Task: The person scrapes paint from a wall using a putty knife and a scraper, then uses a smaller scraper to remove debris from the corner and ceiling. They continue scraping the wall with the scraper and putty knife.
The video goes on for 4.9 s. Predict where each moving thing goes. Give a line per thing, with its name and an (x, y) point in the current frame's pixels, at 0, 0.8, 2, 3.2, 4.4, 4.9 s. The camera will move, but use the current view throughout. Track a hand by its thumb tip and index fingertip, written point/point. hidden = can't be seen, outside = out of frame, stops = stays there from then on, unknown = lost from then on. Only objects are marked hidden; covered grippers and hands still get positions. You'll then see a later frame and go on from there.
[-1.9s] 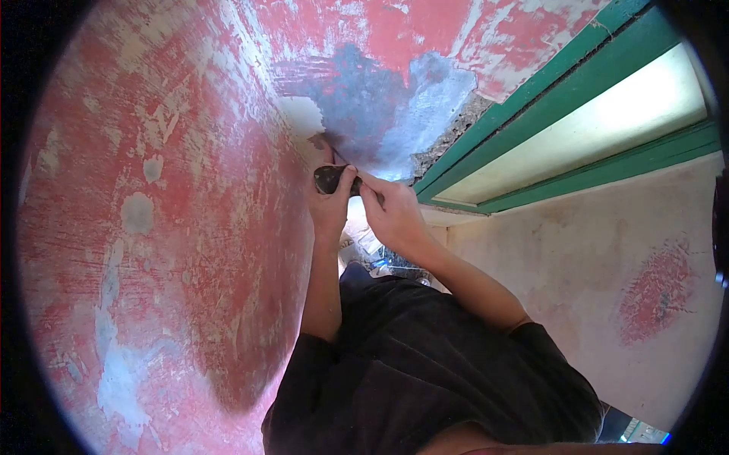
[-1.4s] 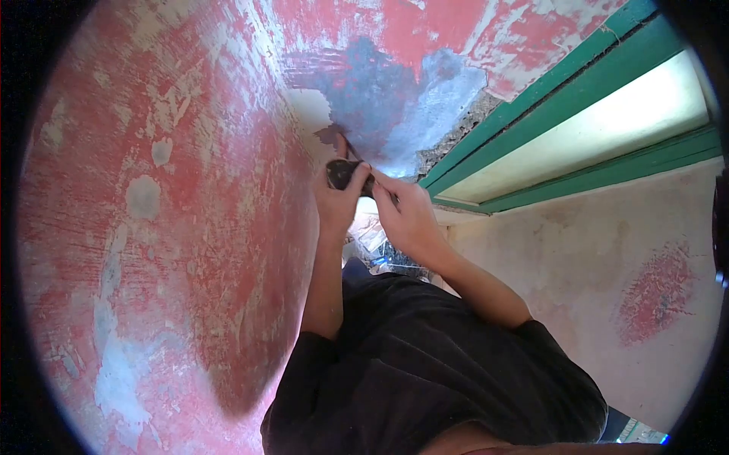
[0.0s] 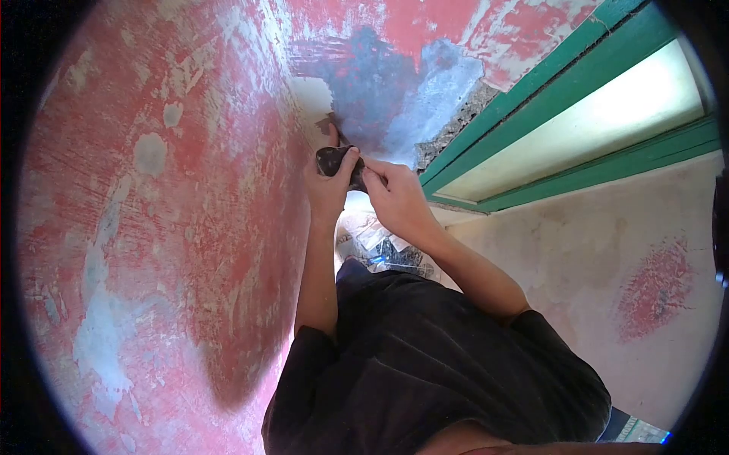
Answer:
right hand: (369, 171)/(361, 157) (371, 171)/(358, 154) (370, 169)/(358, 157) (376, 168)/(365, 147) (369, 162)/(357, 140) (377, 165)/(360, 150)

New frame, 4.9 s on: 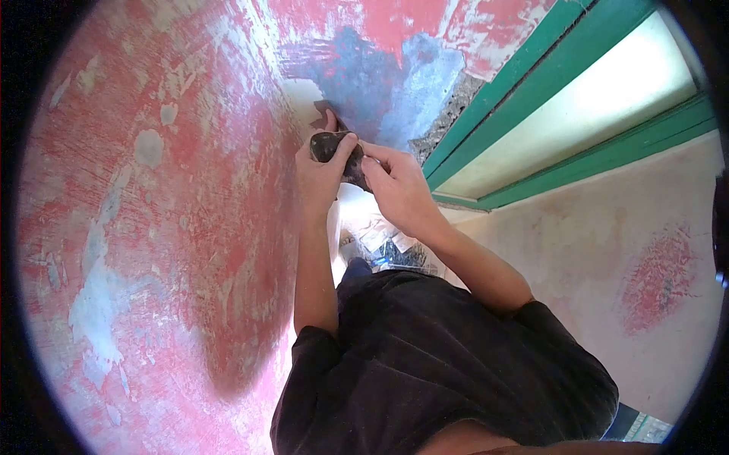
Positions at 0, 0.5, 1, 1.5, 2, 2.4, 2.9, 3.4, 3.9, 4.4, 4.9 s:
wooden-handled putty knife: (344, 129) (336, 129) (332, 125) (343, 123) (345, 123) (333, 123) (337, 117) (344, 118) (337, 121) (335, 121) (330, 118)
wide black scraper: (339, 155) (328, 154) (326, 151) (336, 151) (337, 152) (325, 151) (329, 149) (338, 151) (330, 153) (328, 153) (323, 149)
left hand: (344, 135)/(338, 138) (340, 137)/(338, 140) (338, 134)/(335, 139) (344, 130)/(338, 123) (347, 133)/(340, 127) (336, 132)/(332, 133) (338, 127)/(334, 129) (347, 131)/(341, 127) (339, 133)/(337, 133) stops

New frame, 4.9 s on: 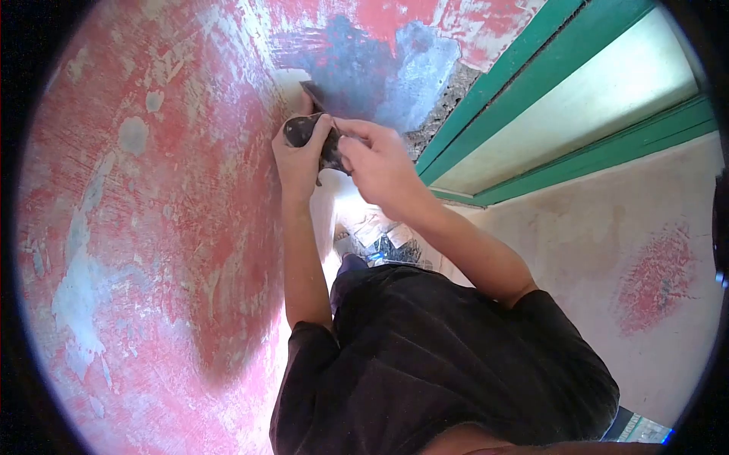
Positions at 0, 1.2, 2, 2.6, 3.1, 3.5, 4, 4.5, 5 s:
wooden-handled putty knife: (321, 108) (321, 107) (320, 106) (320, 105) (326, 102) (320, 103) (321, 105) (332, 102) (338, 101)
left hand: (326, 118)/(325, 122) (325, 117)/(324, 118) (324, 115)/(322, 113) (326, 113)/(324, 114) (336, 114)/(331, 110) (327, 115)/(325, 116) (326, 110)/(321, 109) (331, 112)/(324, 106) (331, 107)/(327, 109)
right hand: (347, 142)/(331, 132) (352, 142)/(329, 136) (347, 140)/(322, 138) (343, 136)/(322, 118) (356, 136)/(330, 126) (343, 137)/(320, 123) (348, 127)/(324, 123) (354, 126)/(327, 119) (363, 132)/(340, 124)

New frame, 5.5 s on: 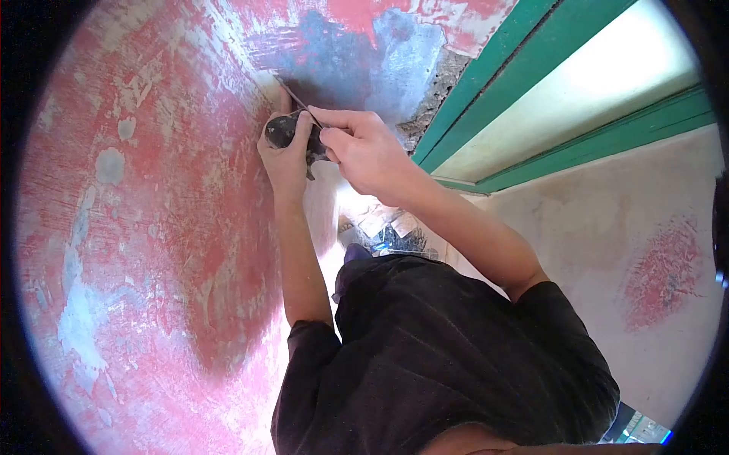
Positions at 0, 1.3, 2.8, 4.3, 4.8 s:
wooden-handled putty knife: (303, 106) (410, 225) (389, 285) (401, 291) (393, 290)
wide black scraper: (295, 135) (374, 221) (367, 310) (393, 282) (388, 283)
left hand: (307, 112)/(302, 122) (344, 205)/(364, 204) (348, 299)/(350, 298) (382, 262)/(374, 260) (375, 265)/(366, 261)
right hand: (328, 131)/(308, 119) (431, 243)/(435, 243) (402, 297)/(405, 302) (390, 263)/(361, 259) (382, 267)/(349, 262)

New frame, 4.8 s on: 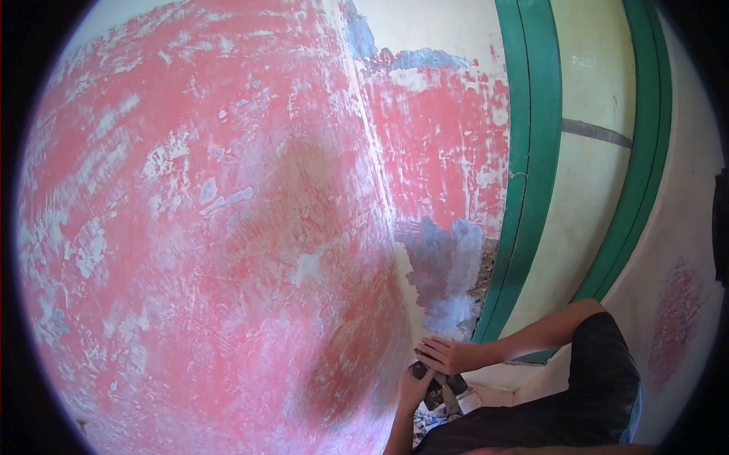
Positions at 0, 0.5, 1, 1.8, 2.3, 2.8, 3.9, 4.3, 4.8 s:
wooden-handled putty knife: (444, 387) (432, 351) (437, 327) (416, 106) (409, 108) (406, 101) (391, 92) (387, 92) (384, 96)
wide black scraper: (442, 386) (437, 389) (444, 382) (448, 190) (438, 181) (432, 170) (427, 159) (424, 160) (418, 167)
left hand: (435, 367)/(430, 369) (412, 365)/(412, 355) (441, 356)/(441, 351) (431, 134)/(420, 154) (417, 139)/(405, 140) (412, 134)/(405, 140) (396, 121)/(392, 127) (393, 122)/(388, 129) (381, 127)/(383, 135)
right hand: (440, 365)/(420, 354) (436, 333)/(420, 322) (436, 306)/(427, 293) (416, 81)/(413, 73) (413, 81)/(412, 77) (407, 74)/(396, 61) (396, 66)/(392, 60) (386, 64)/(385, 58) (392, 72)/(390, 66)

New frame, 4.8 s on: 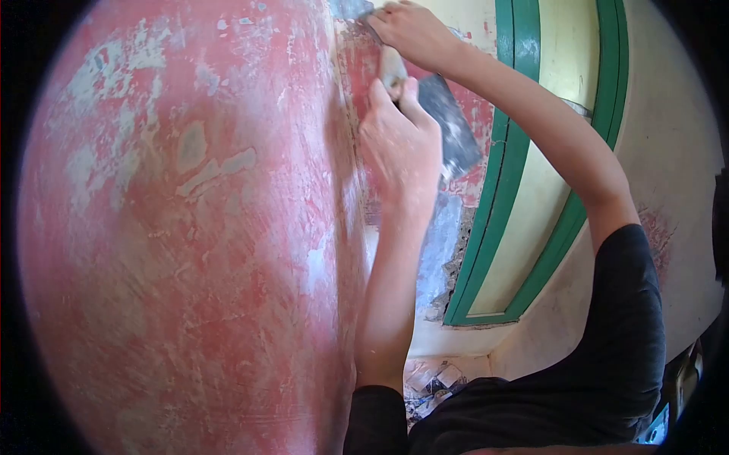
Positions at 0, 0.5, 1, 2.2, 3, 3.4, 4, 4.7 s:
wooden-handled putty knife: (390, 55) (391, 34) (386, 24) (374, 3) outside outside outside outside
wide black scraper: (449, 129) (449, 107) (445, 102) (440, 69) (419, 40) (415, 23) (421, 2) (459, 67)
left hand: (410, 82)/(401, 94) (415, 65)/(404, 77) (403, 48)/(393, 60) (383, 13)/(373, 26) outside/(364, 11) outside outside (415, 2)/(400, 21)
right hand: (387, 34)/(385, 28) (388, 16)/(385, 9) (375, 2)/outside outside outside outside outside outside

